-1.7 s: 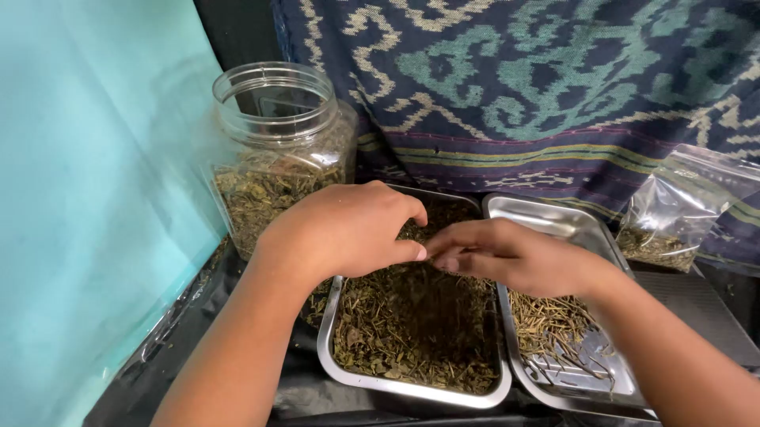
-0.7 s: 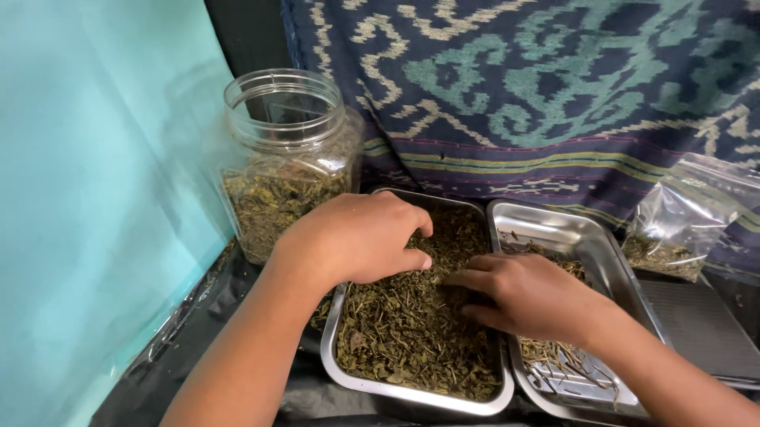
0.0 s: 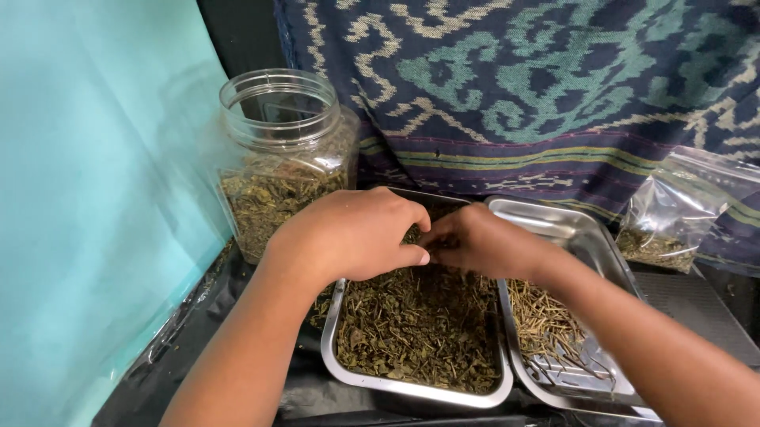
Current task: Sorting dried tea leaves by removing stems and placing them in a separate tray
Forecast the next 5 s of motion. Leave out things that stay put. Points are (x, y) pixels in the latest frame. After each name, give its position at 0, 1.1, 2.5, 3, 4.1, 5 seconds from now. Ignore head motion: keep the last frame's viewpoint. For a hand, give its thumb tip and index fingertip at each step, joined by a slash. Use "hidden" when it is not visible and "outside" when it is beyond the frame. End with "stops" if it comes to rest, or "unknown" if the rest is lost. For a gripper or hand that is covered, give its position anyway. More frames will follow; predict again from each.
pinch of dried tea leaves: hidden hidden hidden (448, 247) (435, 210) (399, 143)
left hand: (424, 252)/(424, 223) (416, 272)/(395, 255) (397, 265)/(402, 281) (447, 254)/(445, 260) (439, 223)/(444, 218) (420, 150)/(421, 138)
right hand: (432, 260)/(416, 249) (538, 320)/(514, 272) (533, 317)/(515, 276) stops

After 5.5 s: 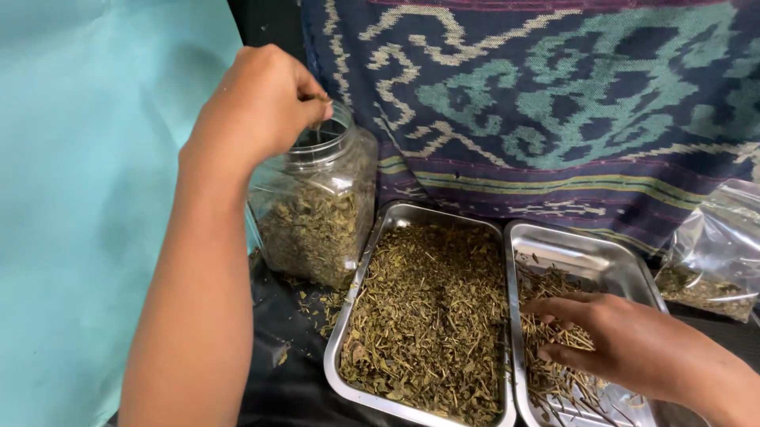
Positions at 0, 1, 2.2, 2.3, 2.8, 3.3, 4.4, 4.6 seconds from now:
left hand: (327, 109)/(321, 117) (419, 160)/(425, 142) (434, 259)/(428, 235) (435, 257)/(429, 233) (435, 253)/(426, 234) (436, 251)/(449, 221) (447, 265)/(434, 263) (455, 255)/(431, 270)
right hand: (541, 354)/(526, 306) (537, 356)/(521, 313) (435, 244)/(436, 242) (433, 242)/(435, 241) (476, 274)/(450, 264) (451, 332)/(450, 314) (468, 275)/(474, 267) (465, 270)/(470, 260)

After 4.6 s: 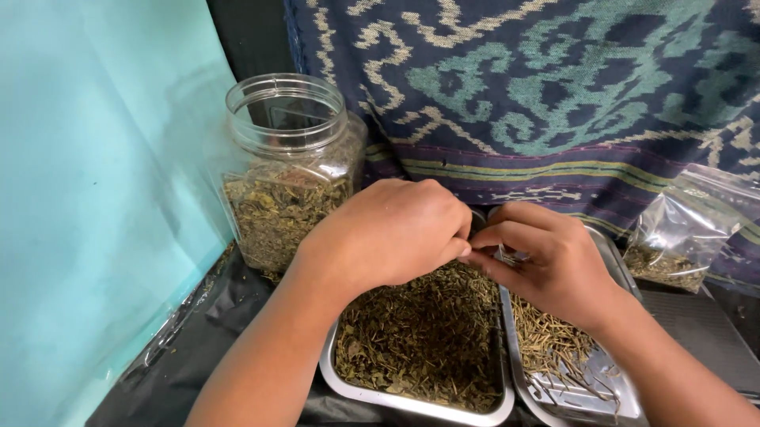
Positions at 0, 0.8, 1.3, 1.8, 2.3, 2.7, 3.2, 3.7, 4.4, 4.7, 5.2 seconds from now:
small dried tea leaf piece: (468, 248) (356, 84) hidden hidden hidden hidden hidden hidden hidden hidden hidden
thin dried tea stem: hidden hidden hidden hidden hidden hidden hidden hidden hidden (489, 320) (522, 318)
left hand: (459, 243)/(434, 259) (342, 85)/(342, 90) (284, 102)/(280, 149) (454, 225)/(452, 208) (447, 228)/(435, 211) (441, 229)/(432, 207) (441, 229)/(431, 204) (440, 233)/(435, 197) stops
right hand: (467, 258)/(472, 247) (433, 278)/(432, 271) (538, 270)/(557, 289) (448, 315)/(467, 304) (449, 301)/(449, 294) (439, 305)/(446, 299) (463, 293)/(462, 290) (514, 298)/(518, 294) (469, 336)/(470, 327) (500, 335)/(502, 328) (536, 333)/(541, 327)

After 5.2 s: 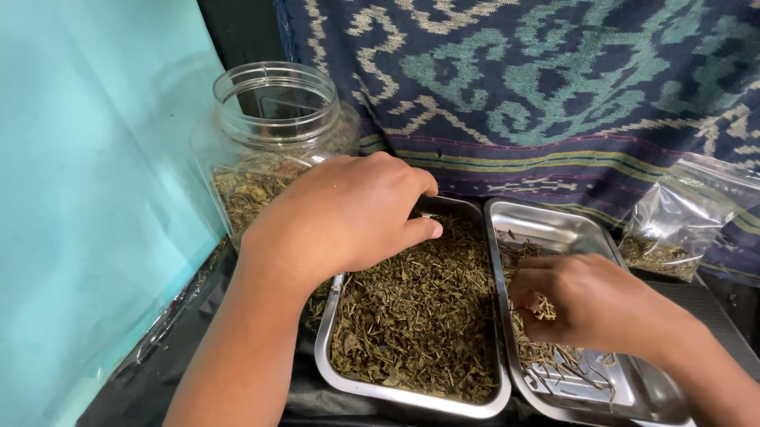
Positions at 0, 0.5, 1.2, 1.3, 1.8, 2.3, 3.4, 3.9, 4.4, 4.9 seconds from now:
left hand: (437, 228)/(431, 191) (437, 228)/(431, 191) (434, 228)/(429, 192) (437, 228)/(431, 191) (435, 227)/(430, 190) (435, 230)/(428, 194) (441, 236)/(438, 198) (442, 233)/(437, 196) (440, 232)/(438, 193) (439, 233)/(421, 217)
right hand: (532, 325)/(537, 318) (476, 291)/(470, 274) (472, 294)/(467, 284) (477, 289)/(471, 282) (522, 278)/(509, 253) (444, 268)/(452, 268) (554, 291)/(535, 272) (481, 270)/(457, 243) (504, 206)/(488, 182) (464, 206)/(441, 194)

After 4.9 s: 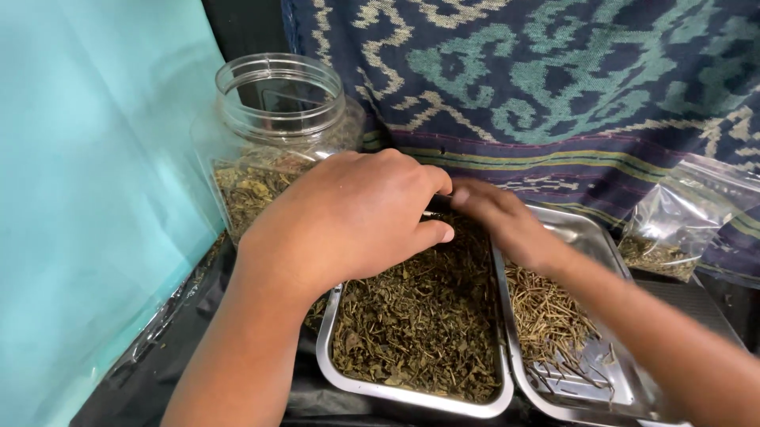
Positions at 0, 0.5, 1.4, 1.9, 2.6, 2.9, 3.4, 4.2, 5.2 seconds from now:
left hand: (445, 231)/(426, 215) (444, 229)/(437, 194) (439, 230)/(409, 226) (438, 229)/(408, 229) (442, 229)/(419, 216) (441, 230)/(422, 214) (443, 232)/(422, 215) (442, 230)/(424, 211) (450, 244)/(450, 206)
right hand: (466, 204)/(442, 192) (490, 246)/(477, 239) (468, 291)/(497, 302) (498, 342)/(496, 305) (489, 328)/(486, 320) (500, 324)/(467, 323) (505, 337)/(507, 313) (492, 290)/(489, 287) (607, 285)/(590, 248)

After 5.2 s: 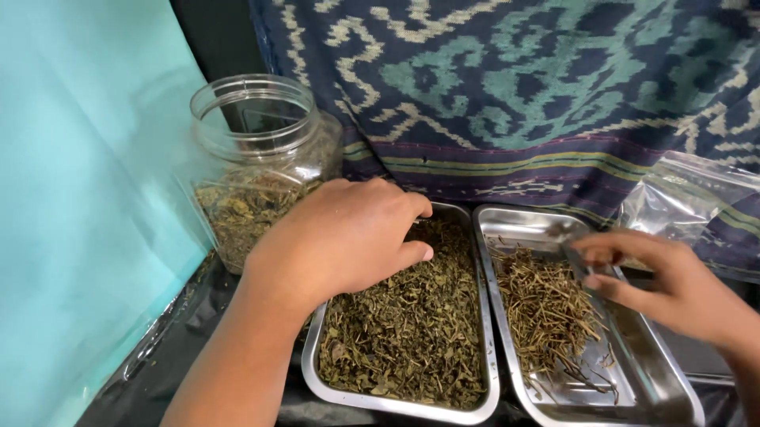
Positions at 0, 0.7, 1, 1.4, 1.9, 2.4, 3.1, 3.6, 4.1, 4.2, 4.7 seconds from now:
left hand: (424, 251)/(427, 214) (434, 272)/(434, 247) (420, 271)/(424, 250) (414, 259)/(395, 261) (412, 254)/(392, 259) (413, 251)/(394, 253) (409, 244)/(390, 249) (409, 255)/(401, 244) (411, 237)/(385, 251) (408, 236)/(385, 248) (409, 224)/(387, 246)
right hand: (591, 284)/(573, 248) (549, 278)/(537, 263) (474, 300)/(471, 282) (435, 270)/(432, 265) (490, 264)/(480, 261) (488, 263)/(478, 247) (443, 243)/(437, 243) (503, 291)/(488, 266) (412, 239)/(411, 236) (400, 237)/(414, 243) (424, 237)/(419, 255)

